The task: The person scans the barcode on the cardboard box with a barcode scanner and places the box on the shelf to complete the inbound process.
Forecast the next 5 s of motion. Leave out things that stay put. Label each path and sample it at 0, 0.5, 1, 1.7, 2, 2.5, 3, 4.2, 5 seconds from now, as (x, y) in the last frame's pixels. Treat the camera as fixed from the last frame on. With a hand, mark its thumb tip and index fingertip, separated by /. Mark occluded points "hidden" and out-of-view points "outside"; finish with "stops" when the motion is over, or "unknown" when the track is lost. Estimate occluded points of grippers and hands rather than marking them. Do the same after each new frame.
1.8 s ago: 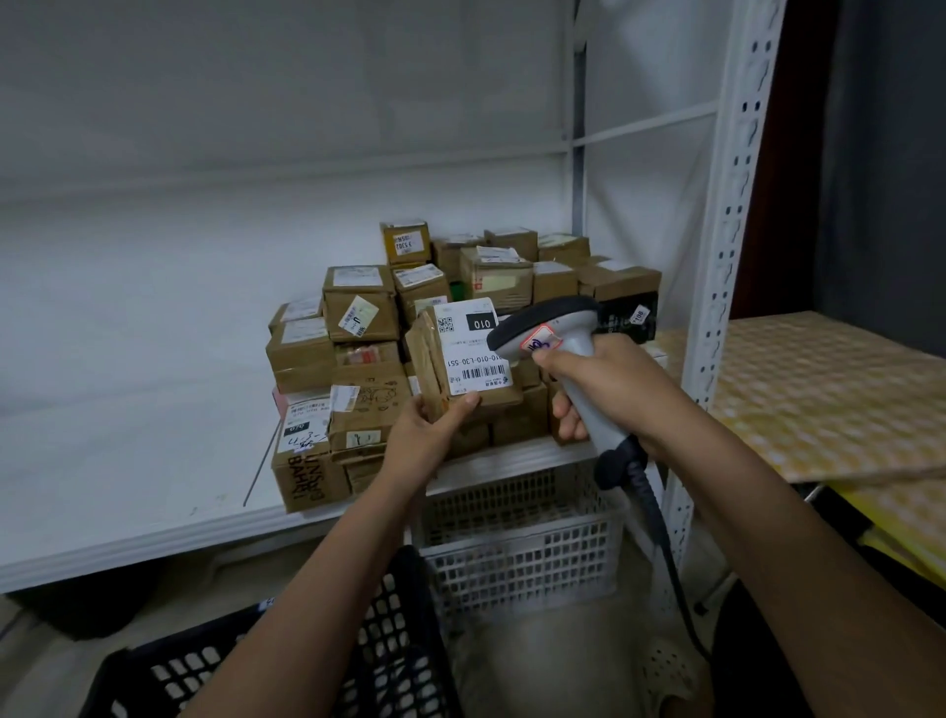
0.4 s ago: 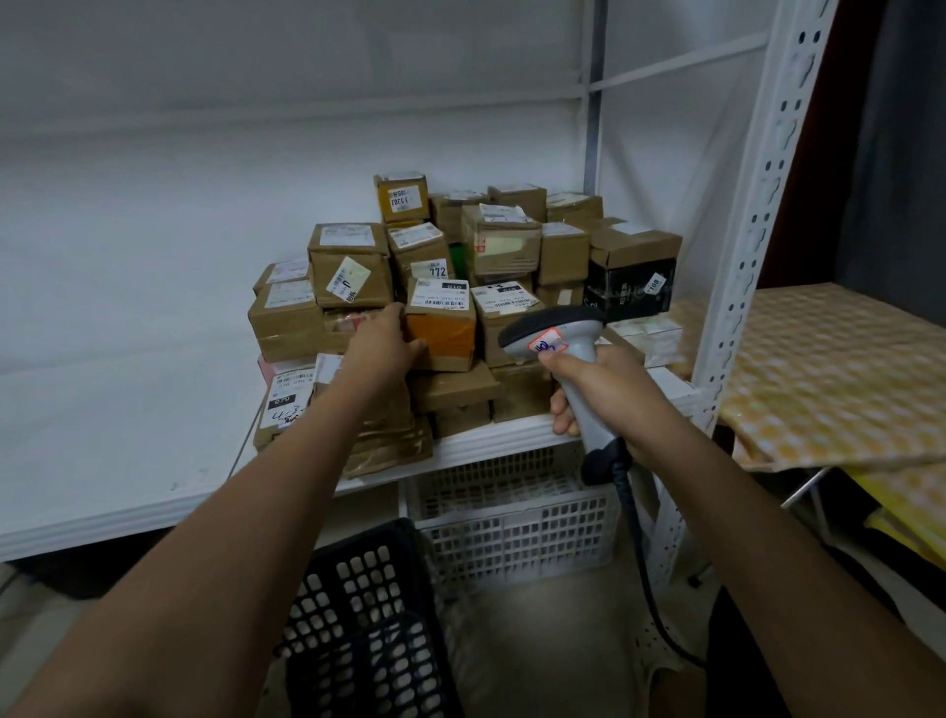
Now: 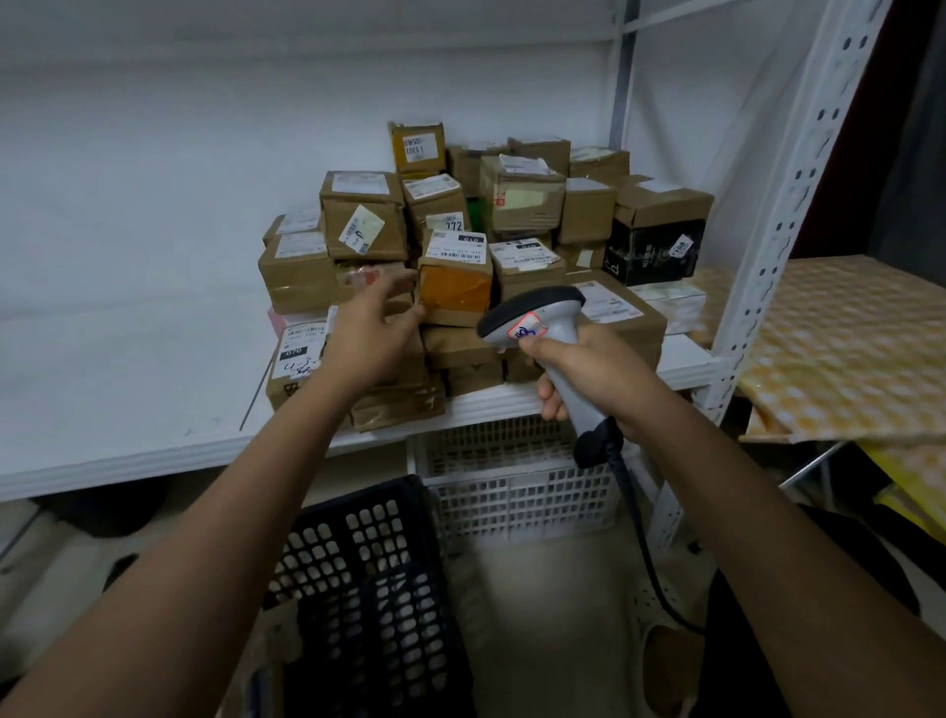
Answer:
gray and black barcode scanner: (559, 340) (386, 544) (351, 592) (379, 579) (407, 541) (509, 507) (553, 492) (531, 454) (505, 471)
small taped box with pale yellow and purple label: hidden (236, 716) (255, 701) (269, 714) (319, 617) (423, 528) (486, 551) (426, 495) (424, 500)
left hand: (421, 306)/(416, 270) (259, 566)/(265, 564) (271, 688)/(247, 700) (298, 704)/(252, 716) (311, 618)/(316, 627) (419, 592)/(401, 494) (469, 520)/(444, 496) (444, 536)/(439, 520) (445, 536)/(432, 519)
right hand: (519, 338)/(526, 362) (354, 553)/(384, 576) (326, 600)/(348, 622) (356, 585)/(372, 613) (379, 543)/(394, 564) (472, 492)/(462, 514) (526, 486)/(522, 500) (492, 453)/(507, 485) (472, 474)/(488, 506)

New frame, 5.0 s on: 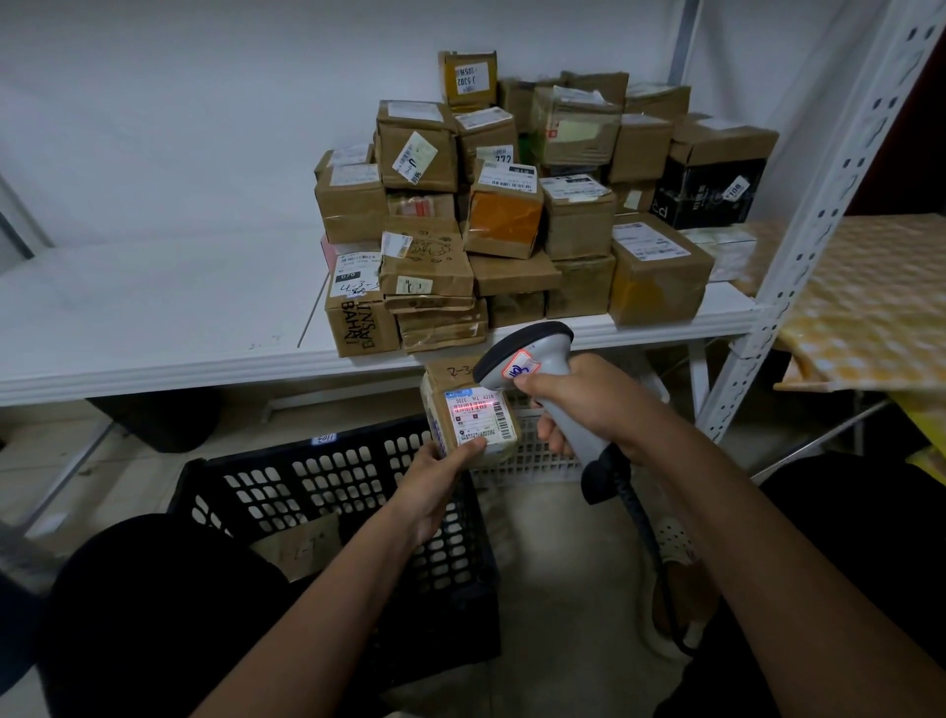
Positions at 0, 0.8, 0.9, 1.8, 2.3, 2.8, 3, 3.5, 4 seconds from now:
gray and black barcode scanner: (550, 378) (564, 338) (568, 335) (488, 391) (387, 487) (382, 499) (390, 498) (430, 456) (531, 429)
small taped box with pale yellow and purple label: (469, 410) (342, 252) (353, 204) (431, 219) stops
cardboard box marked 4-3-11: (248, 618) (248, 618) (248, 618) (248, 618) (248, 618) (236, 616) (246, 613) (345, 518) (445, 438)
left hand: (486, 442)/(472, 433) (316, 260)/(341, 273) (329, 201)/(358, 228) (305, 298)/(298, 285) (269, 569)/(253, 565) (291, 619)/(218, 626) (287, 621)/(217, 615) (357, 517)/(347, 539) (438, 456)/(422, 434)
right hand: (519, 378)/(532, 408) (533, 328)/(536, 358) (537, 328)/(540, 359) (462, 390)/(469, 416) (366, 491)/(386, 513) (362, 503)/(373, 523) (370, 502)/(381, 524) (407, 458)/(417, 477) (510, 417)/(509, 447)

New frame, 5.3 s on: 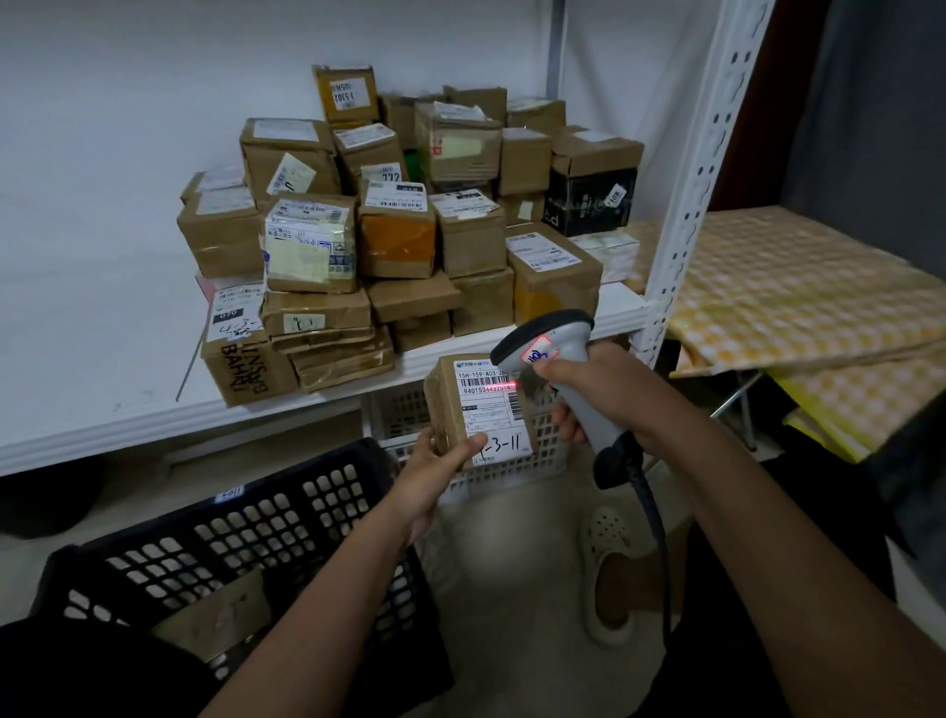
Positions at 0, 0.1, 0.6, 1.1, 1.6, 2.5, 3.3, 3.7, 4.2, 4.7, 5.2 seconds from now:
gray and black barcode scanner: (569, 364) (569, 363) (574, 359) (699, 271) (659, 217) (659, 220) (361, 495) (306, 540) (299, 555) (310, 551) (325, 529)
cardboard box marked 4-3-11: (480, 409) (482, 408) (487, 409) (552, 301) (567, 216) (564, 209) (556, 216) stops
flat cardboard box with 122 label: (214, 617) (214, 617) (214, 617) (214, 617) (214, 617) (214, 617) (214, 617) (214, 617) (210, 628) (254, 621) (272, 627)
left hand: (489, 437)/(445, 424) (489, 437)/(447, 424) (495, 437)/(461, 424) (550, 322)/(511, 319) (574, 199)/(535, 225) (562, 222)/(555, 168) (272, 596)/(276, 595) (240, 647)/(213, 615) (200, 641)/(160, 641) (246, 662)/(207, 623) (260, 669)/(236, 610)
right hand: (536, 364)/(546, 394) (536, 363)/(547, 395) (539, 355)/(550, 390) (670, 256)/(653, 288) (635, 203)/(630, 222) (632, 209)/(624, 230) (333, 506)/(347, 524) (279, 550)/(298, 562) (275, 565)/(288, 580) (285, 561)/(297, 575) (303, 542)/(309, 552)

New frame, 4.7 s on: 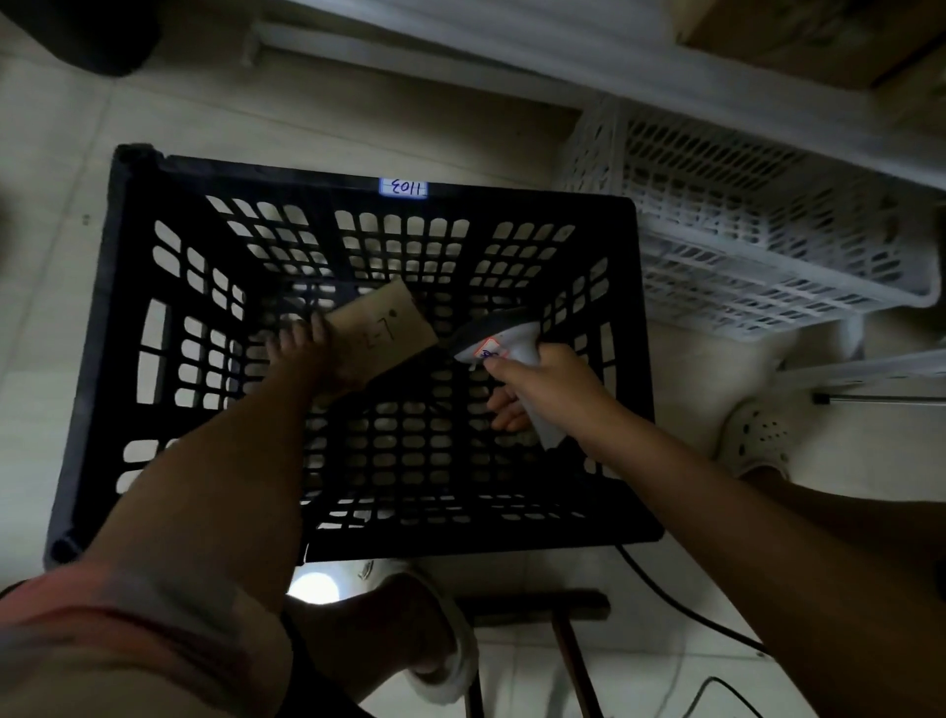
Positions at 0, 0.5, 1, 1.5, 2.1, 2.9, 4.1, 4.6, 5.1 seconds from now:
gray and black barcode scanner: (519, 357) (567, 350) (582, 358) (730, 374) outside outside outside hidden hidden
flat cardboard box with 122 label: (367, 338) (388, 356) (419, 339) (593, 439) outside outside outside outside hidden
left hand: (357, 381)/(315, 315) (371, 396)/(352, 320) (410, 369)/(391, 311) (545, 440)/(558, 432) (928, 573)/(849, 504) outside outside outside unknown
right hand: (485, 356)/(488, 374) (530, 352)/(528, 366) (546, 350)/(544, 365) (703, 337)/(676, 353) outside outside unknown

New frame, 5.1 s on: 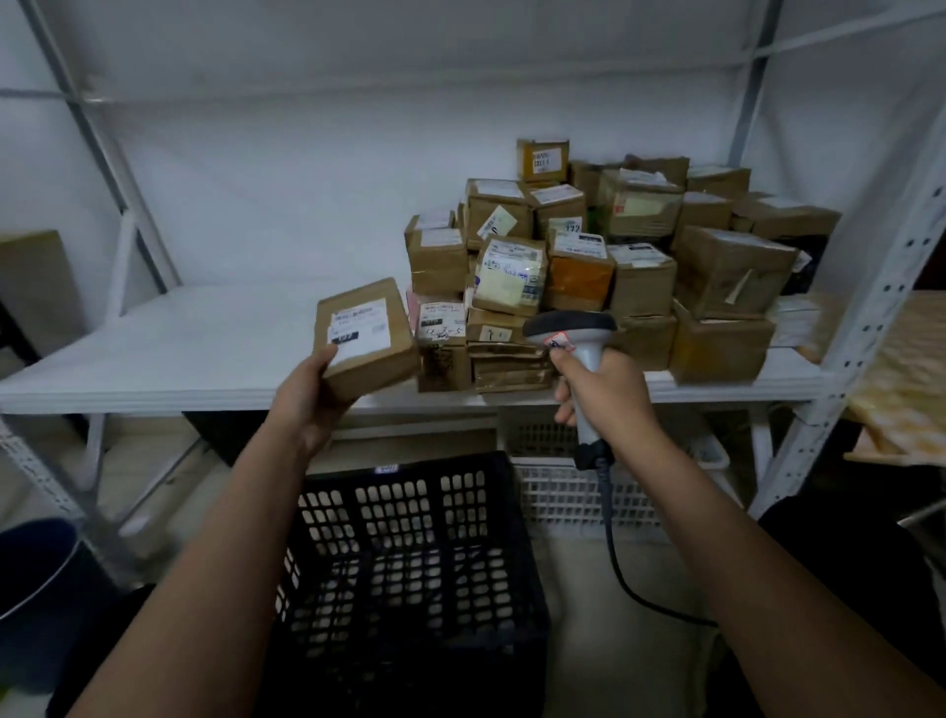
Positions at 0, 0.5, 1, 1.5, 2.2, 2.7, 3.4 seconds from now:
gray and black barcode scanner: (582, 358) (572, 364) (565, 362) (569, 367) outside outside outside
flat cardboard box with 122 label: (365, 339) (426, 313) (425, 312) (426, 312) (426, 312) hidden hidden
left hand: (341, 349)/(354, 348) (404, 299)/(408, 314) (389, 300)/(379, 318) (400, 298)/(375, 287) (752, 327)/(760, 285) (884, 313)/(901, 286) (884, 323)/(899, 306)
right hand: (554, 348)/(557, 388) (544, 355)/(547, 386) (538, 356)/(540, 384) (541, 362)/(544, 389) (895, 260)/(890, 293) outside outside

